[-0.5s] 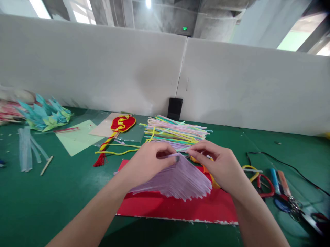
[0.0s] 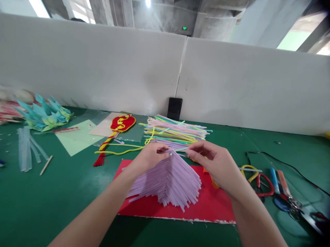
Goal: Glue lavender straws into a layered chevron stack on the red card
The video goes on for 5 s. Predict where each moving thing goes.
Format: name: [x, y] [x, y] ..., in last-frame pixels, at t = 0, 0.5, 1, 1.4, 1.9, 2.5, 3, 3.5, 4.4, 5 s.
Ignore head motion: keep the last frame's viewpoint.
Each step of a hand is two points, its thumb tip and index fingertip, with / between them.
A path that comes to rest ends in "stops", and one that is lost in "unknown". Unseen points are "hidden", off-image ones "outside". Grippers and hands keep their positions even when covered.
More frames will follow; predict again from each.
left hand: [169, 155]/[171, 153] [182, 155]/[184, 154] [181, 149]/[179, 158] [186, 152]/[185, 163] [178, 154]/[181, 162] [179, 152]/[181, 157] [180, 153]/[182, 159] [181, 155]/[184, 162] [180, 155]/[186, 164] [157, 139]/[159, 142]
right hand: [186, 152]/[187, 154] [183, 149]/[188, 158] [181, 150]/[185, 159] [185, 155]/[188, 163] [185, 151]/[189, 162] [184, 150]/[189, 161] [184, 151]/[189, 160] [185, 152]/[190, 161] [186, 153]/[188, 163] [183, 150]/[183, 154]

